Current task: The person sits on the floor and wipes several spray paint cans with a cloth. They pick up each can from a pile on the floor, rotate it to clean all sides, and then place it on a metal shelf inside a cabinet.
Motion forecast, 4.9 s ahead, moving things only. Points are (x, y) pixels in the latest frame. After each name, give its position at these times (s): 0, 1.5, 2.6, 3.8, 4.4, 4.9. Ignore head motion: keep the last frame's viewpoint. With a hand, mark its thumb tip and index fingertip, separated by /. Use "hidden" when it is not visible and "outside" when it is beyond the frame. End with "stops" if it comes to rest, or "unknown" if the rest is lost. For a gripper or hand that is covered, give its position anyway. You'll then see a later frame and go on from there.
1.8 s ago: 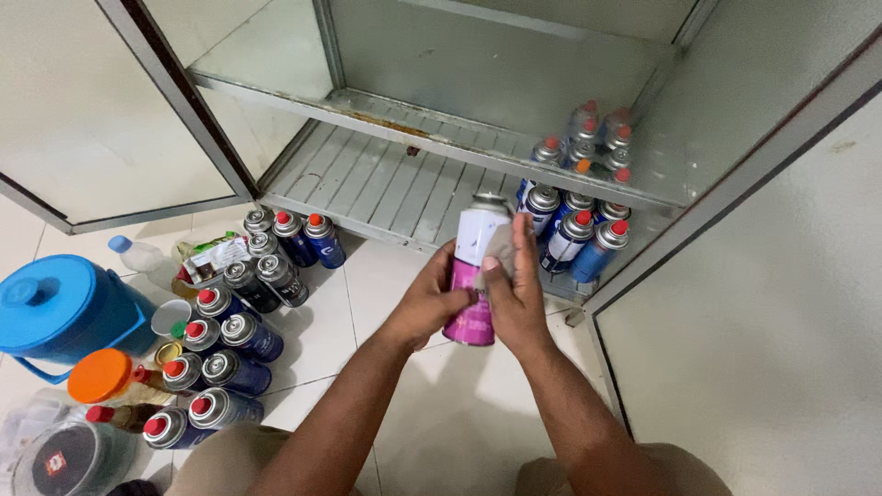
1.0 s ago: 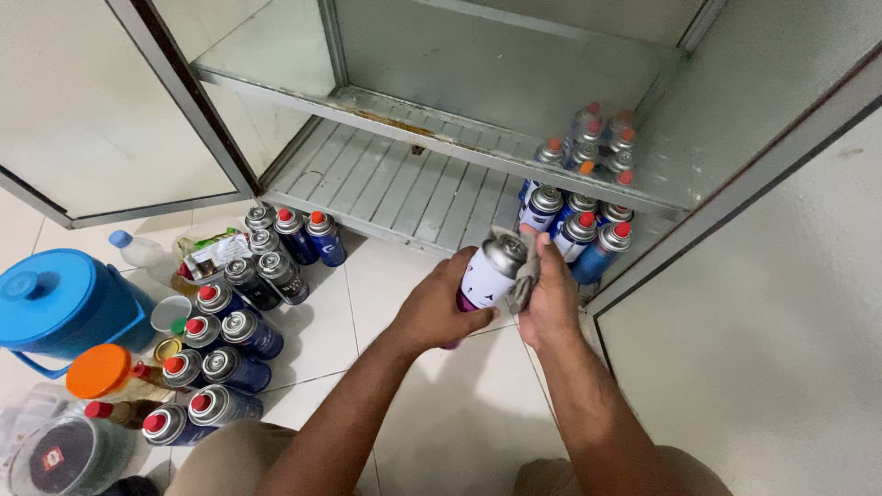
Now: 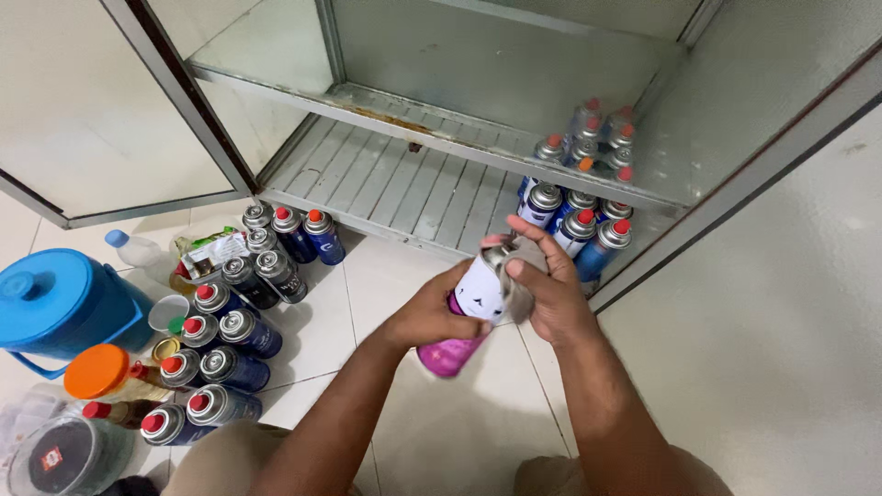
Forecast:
pink and white spray can: (471, 311) (461, 297) (446, 265) (475, 291) (446, 272) (459, 314)
grey cloth: (520, 276) (509, 279) (489, 266) (528, 271) (492, 266) (516, 262)
left hand: (486, 329)/(498, 264) (492, 314)/(484, 266) (468, 290)/(436, 241) (498, 330)/(490, 265) (469, 296)/(447, 231) (492, 292)/(489, 271)
right hand: (510, 263)/(508, 221) (494, 267)/(497, 236) (493, 269)/(509, 213) (527, 243)/(509, 239) (499, 255)/(499, 233) (531, 248)/(511, 222)

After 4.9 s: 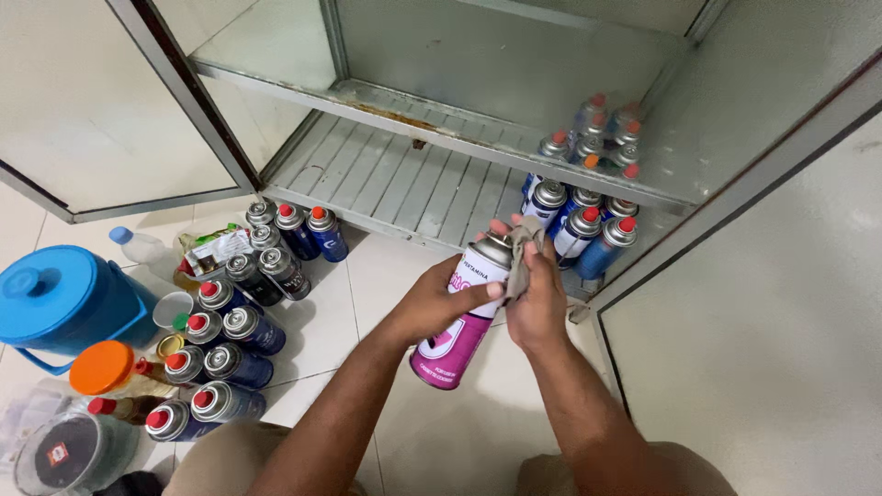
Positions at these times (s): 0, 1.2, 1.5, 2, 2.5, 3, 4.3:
pink and white spray can: (463, 311) (435, 244) (442, 252) (459, 250) (479, 262) (524, 261) (533, 240)
grey cloth: (521, 259) (456, 287) (457, 293) (474, 287) (494, 291) (534, 281) (540, 264)
left hand: (496, 289)/(493, 268) (441, 238)/(422, 219) (465, 251)/(435, 229) (471, 263)/(446, 229) (496, 278)/(461, 243) (532, 279)/(506, 246) (535, 268)/(515, 232)
right hand: (535, 245)/(515, 219) (456, 302)/(475, 236) (451, 301)/(479, 233) (461, 291)/(496, 223) (486, 295)/(505, 253) (521, 279)/(537, 255) (526, 265)/(547, 240)

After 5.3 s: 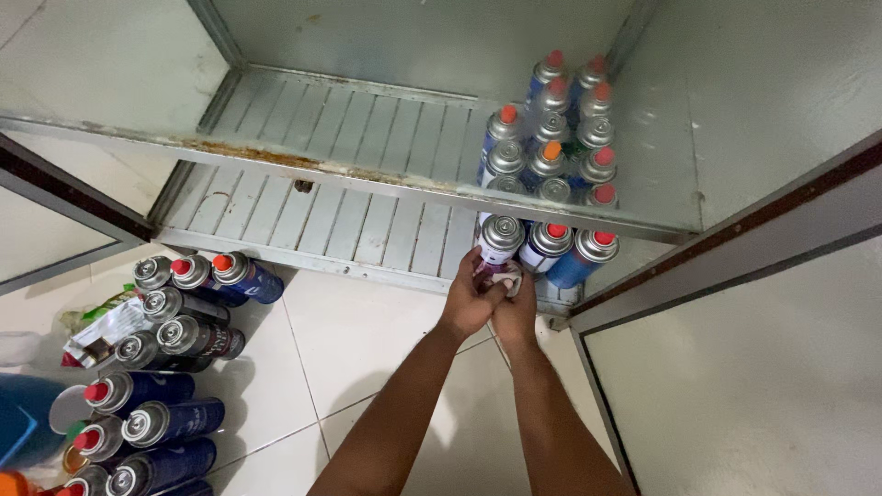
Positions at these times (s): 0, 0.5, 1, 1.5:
pink and white spray can: (499, 245) (497, 239) (499, 226) (501, 220)
grey cloth: (506, 280) (507, 275) (505, 265) (502, 262)
left hand: (504, 287)/(479, 248) (503, 269)/(482, 245) (498, 251)/(487, 232) (500, 247)/(490, 224)
right hand: (491, 281)/(502, 259) (485, 272)/(503, 250) (483, 261)/(507, 237) (479, 255)/(500, 228)

